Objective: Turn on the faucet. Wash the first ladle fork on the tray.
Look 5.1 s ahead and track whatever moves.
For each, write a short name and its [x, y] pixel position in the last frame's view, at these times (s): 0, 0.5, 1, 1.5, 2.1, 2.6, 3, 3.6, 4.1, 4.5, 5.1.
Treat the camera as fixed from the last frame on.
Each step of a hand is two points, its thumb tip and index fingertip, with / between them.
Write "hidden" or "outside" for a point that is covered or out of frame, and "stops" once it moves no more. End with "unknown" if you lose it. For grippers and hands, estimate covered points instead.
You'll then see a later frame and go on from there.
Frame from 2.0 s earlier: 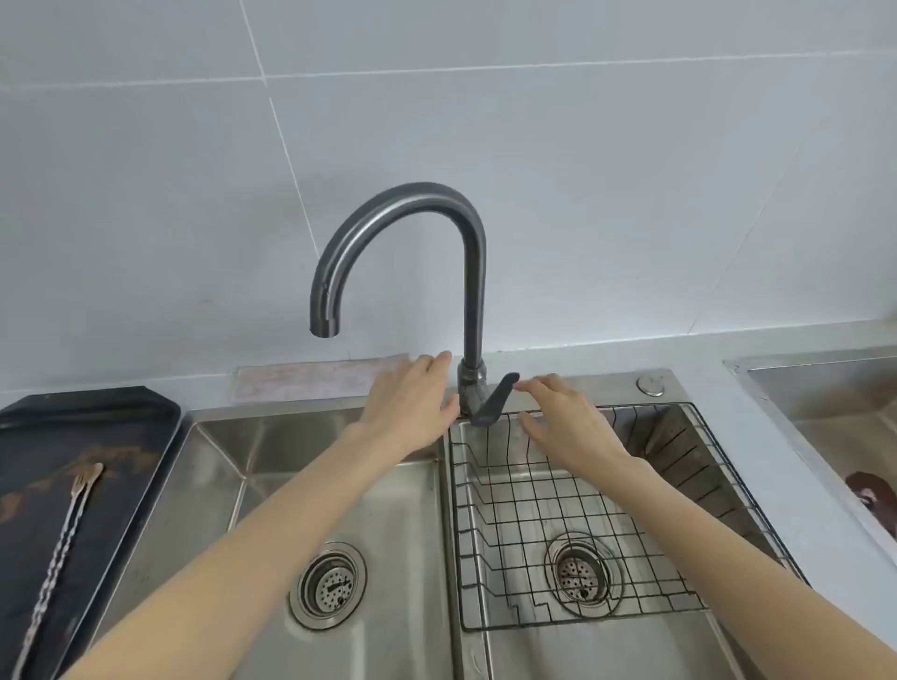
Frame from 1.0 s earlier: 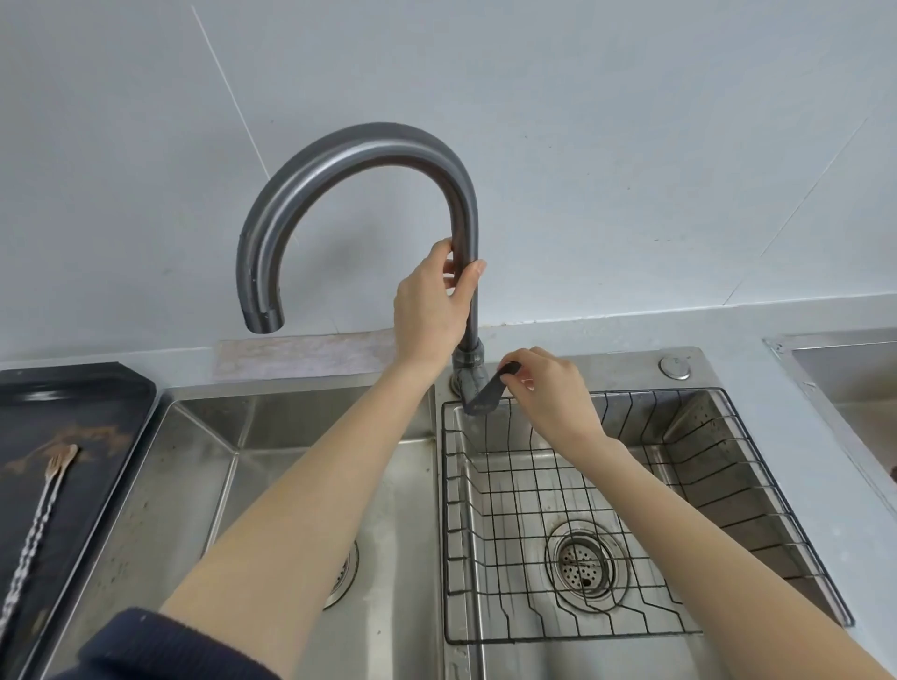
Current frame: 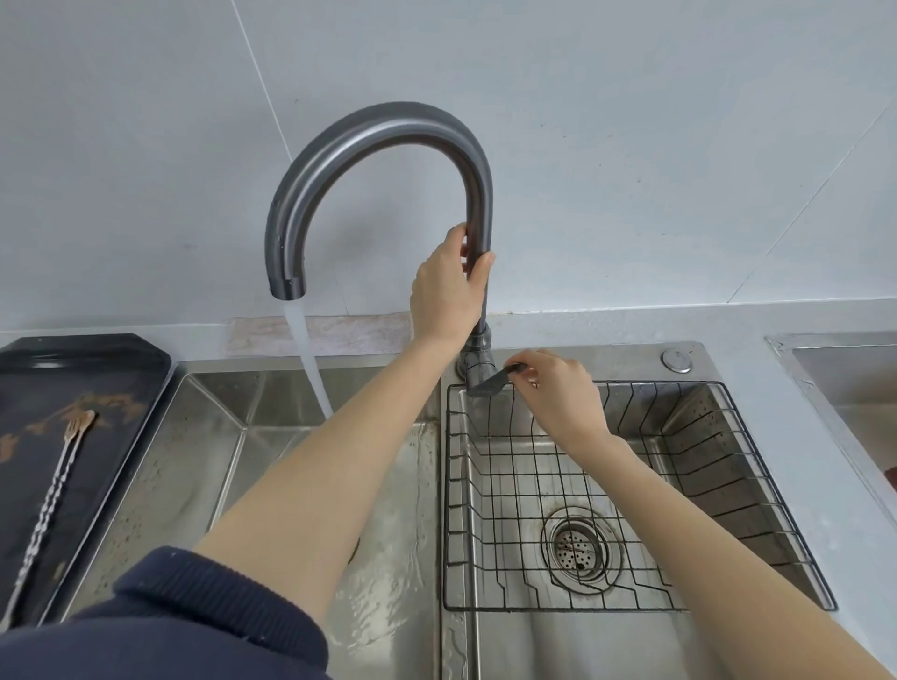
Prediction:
twisted metal ladle fork: [48, 512] [48, 512] [48, 512] [48, 512] [48, 512] [48, 512] [42, 531] [53, 514] [58, 511] [85, 485] [231, 479]
twisted metal ladle fork: [41, 515] [41, 515] [41, 515] [41, 515] [41, 515] [41, 515] [41, 515] [24, 538] stops
left hand: [488, 246]/[472, 226] [469, 338]/[452, 279] [392, 465]/[373, 390] [253, 512]/[234, 437] [74, 519]/[67, 461] [18, 533]/[28, 518] [37, 537]/[30, 543] [24, 532]/[27, 528] [43, 500]/[62, 502] [81, 487]/[80, 499] [224, 489]/[249, 483]
right hand: [513, 368]/[505, 362] [512, 399]/[512, 339] [427, 486]/[443, 394] [306, 527]/[323, 435] [132, 542]/[161, 475] [27, 545]/[58, 525] [21, 550]/[51, 549] [33, 545]/[42, 548] [32, 552]/[51, 548] [86, 536]/[103, 532] [263, 496]/[259, 509]

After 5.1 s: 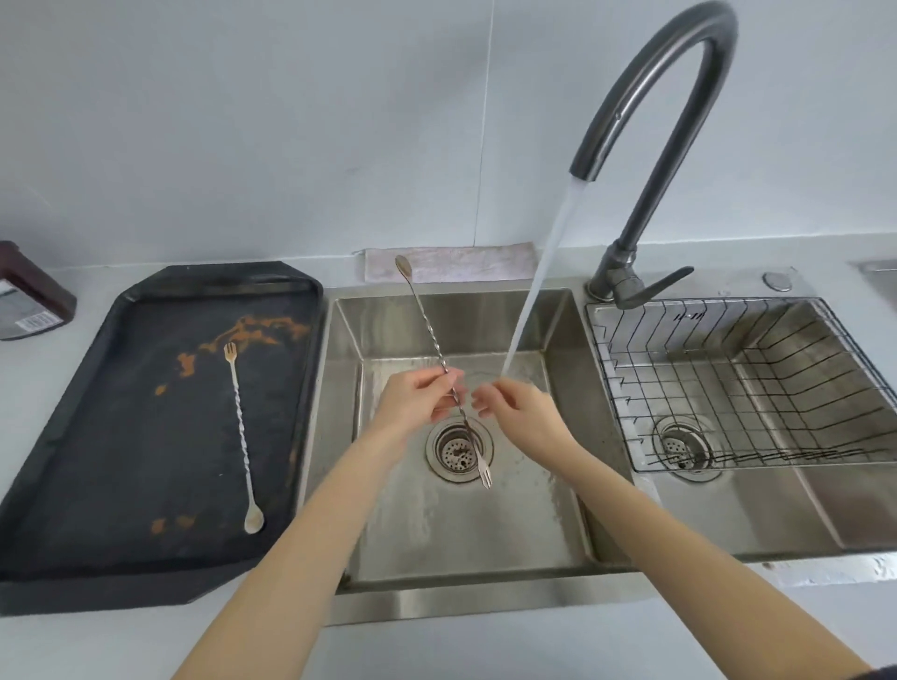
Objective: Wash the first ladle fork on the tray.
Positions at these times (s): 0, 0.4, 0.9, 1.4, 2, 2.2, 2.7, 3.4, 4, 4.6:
twisted metal ladle fork: [446, 372] [513, 384] [520, 394] [516, 387] [518, 371] [521, 368] [529, 292] [484, 316] [522, 348] [534, 329]
left hand: [458, 374]/[468, 373] [518, 390]/[527, 392] [515, 406]/[525, 409] [520, 399]/[524, 405] [523, 374]/[525, 372] [529, 350]/[529, 351] [538, 278]/[536, 277] [474, 325]/[485, 324] [534, 312]/[523, 315] [532, 296]/[530, 299]
right hand: [486, 381]/[475, 396] [523, 312]/[500, 317] [527, 318]/[510, 306] [521, 289]/[503, 292] [528, 263]/[510, 272] [527, 264]/[501, 285] [553, 311]/[533, 338] [553, 280]/[545, 270] [532, 281]/[524, 281] [541, 284]/[540, 269]

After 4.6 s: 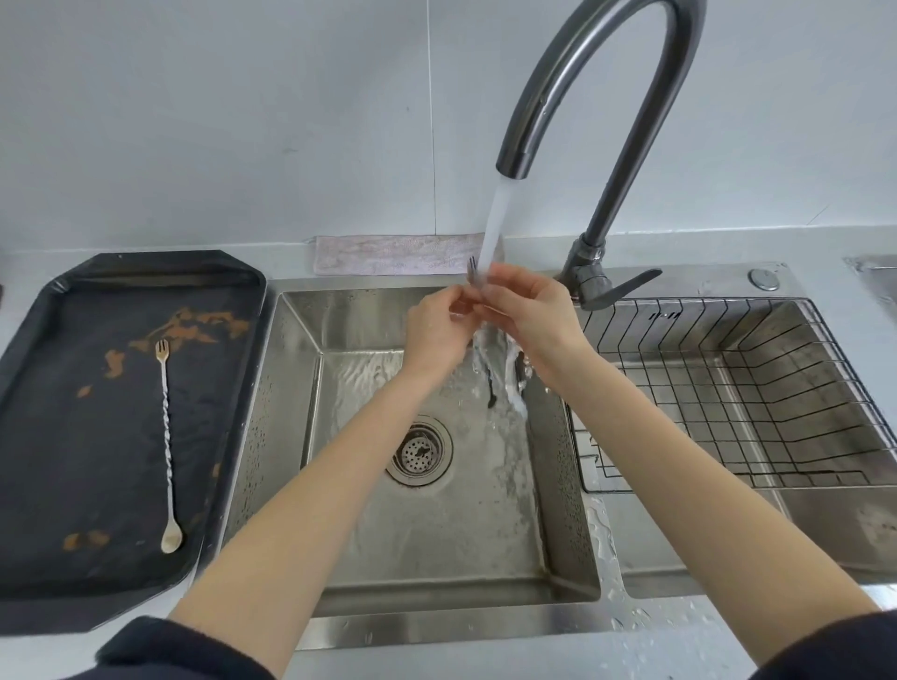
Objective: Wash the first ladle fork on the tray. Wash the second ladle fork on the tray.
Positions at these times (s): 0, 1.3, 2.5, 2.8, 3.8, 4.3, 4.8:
twisted metal ladle fork: [481, 336] [467, 382] [470, 467] stops
left hand: [478, 301]/[478, 303] [462, 375]/[469, 364] [461, 468]/[471, 463] [449, 461]/[453, 455] [323, 425]/[315, 374] [174, 428]/[172, 406] [175, 440]/[160, 444]
right hand: [483, 290]/[480, 274] [461, 393]/[451, 404] [471, 480]/[469, 478] [473, 478]/[473, 469] [360, 466]/[362, 396] [208, 459]/[215, 452] [157, 480]/[190, 470]

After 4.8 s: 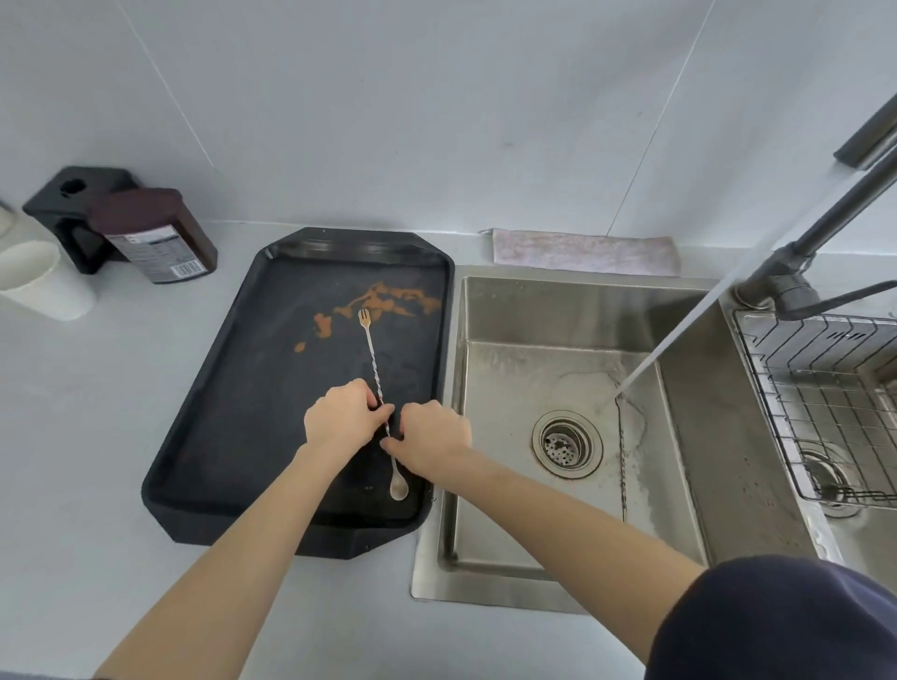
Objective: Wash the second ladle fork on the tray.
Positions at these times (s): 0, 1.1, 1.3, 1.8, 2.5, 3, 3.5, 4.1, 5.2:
twisted metal ladle fork: [383, 402] [464, 374] [510, 379] [612, 418] [637, 410] [642, 394] [664, 387] [649, 307] [611, 318]
left hand: [388, 399]/[369, 402] [470, 363]/[469, 369] [517, 377]/[518, 382] [620, 423]/[615, 426] [639, 417]/[633, 421] [646, 398]/[641, 400] [675, 392]/[672, 396] [669, 313]/[674, 308] [628, 314]/[635, 309]
right hand: [384, 432]/[405, 428] [464, 422]/[462, 417] [547, 386]/[530, 385] [658, 344]/[645, 327] [681, 329]/[680, 312] [699, 295]/[684, 291] [705, 285]/[691, 284] [757, 333]/[697, 361] [726, 293]/[704, 302]

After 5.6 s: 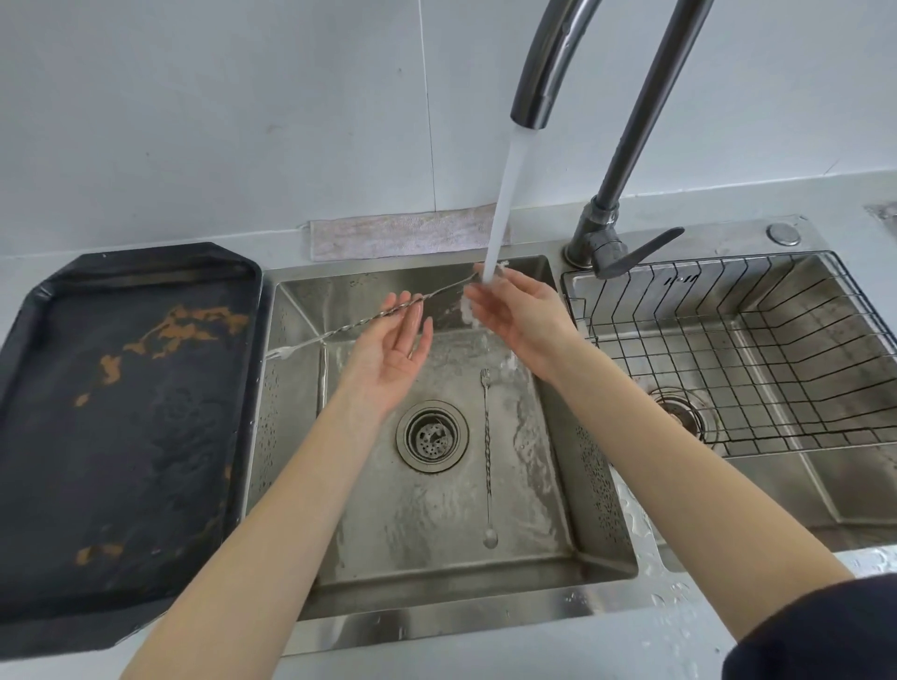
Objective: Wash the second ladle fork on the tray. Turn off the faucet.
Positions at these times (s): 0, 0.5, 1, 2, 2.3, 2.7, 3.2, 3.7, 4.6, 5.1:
twisted metal ladle fork: [390, 311] [409, 316] [477, 287] [464, 418] [456, 449] [457, 470] stops
left hand: [410, 312]/[403, 295] [437, 303]/[441, 292] [503, 282]/[515, 279] [463, 409]/[471, 393] [458, 440]/[451, 428] [459, 459]/[453, 446] [454, 457]/[444, 442] [450, 443]/[449, 420] [603, 264]/[591, 219] [661, 146]/[622, 108]
right hand: [485, 282]/[475, 273] [517, 280]/[494, 295] [564, 346]/[550, 361] [464, 442]/[464, 440] [465, 471]/[462, 468] [466, 490]/[458, 485] [474, 480]/[464, 473] [479, 455]/[476, 428] [662, 304]/[646, 287] [684, 232]/[659, 214]

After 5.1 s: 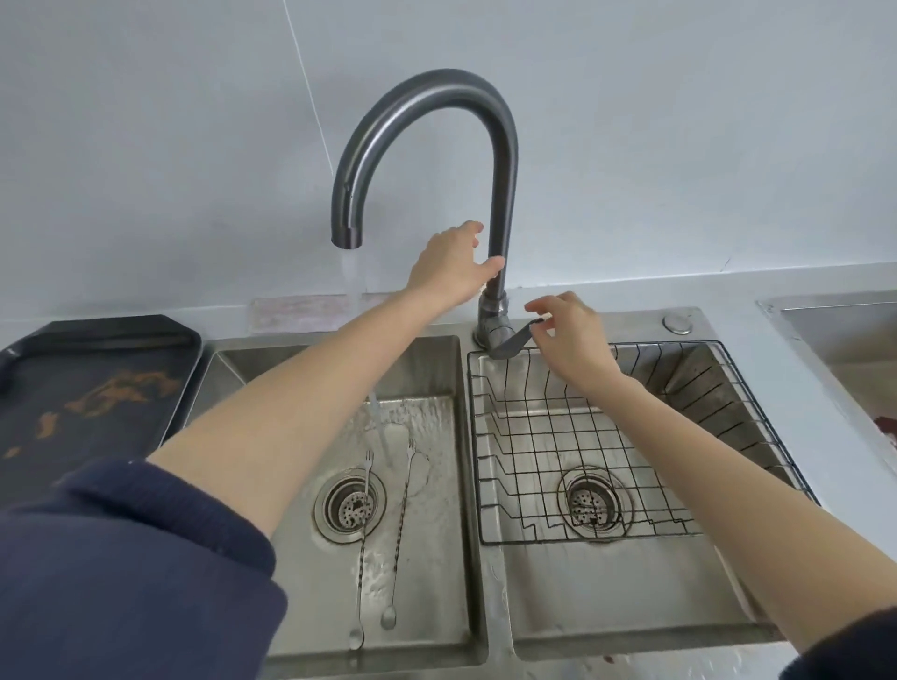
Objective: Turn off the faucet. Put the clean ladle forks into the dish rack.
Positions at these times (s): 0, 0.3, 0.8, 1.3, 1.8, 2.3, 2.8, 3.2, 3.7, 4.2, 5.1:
twisted metal ladle fork: [401, 529] [401, 529] [401, 529] [401, 529] [401, 529] [401, 529] [401, 529] [402, 524] [406, 523] [390, 490] [435, 381]
twisted metal ladle fork: [363, 545] [363, 545] [363, 545] [363, 545] [363, 545] [363, 545] [363, 545] [365, 541] [368, 540] [354, 505] [368, 445]
left hand: [502, 254]/[479, 223] [511, 225]/[489, 220] [507, 218]/[490, 222] [481, 247]/[479, 234] [381, 361]/[383, 352] [335, 459]/[337, 457] [364, 528]/[351, 532] [372, 534]/[356, 540] [362, 538]/[359, 544] [349, 508]/[352, 509] [372, 451]/[370, 447]
right hand: [542, 323]/[527, 307] [533, 318]/[529, 317] [527, 303]/[526, 305] [525, 305]/[514, 293] [433, 386]/[416, 381] [396, 461]/[391, 464] [399, 527]/[407, 526] [391, 524]/[411, 520] [408, 526]/[415, 522] [389, 500]/[396, 497] [458, 401]/[449, 390]

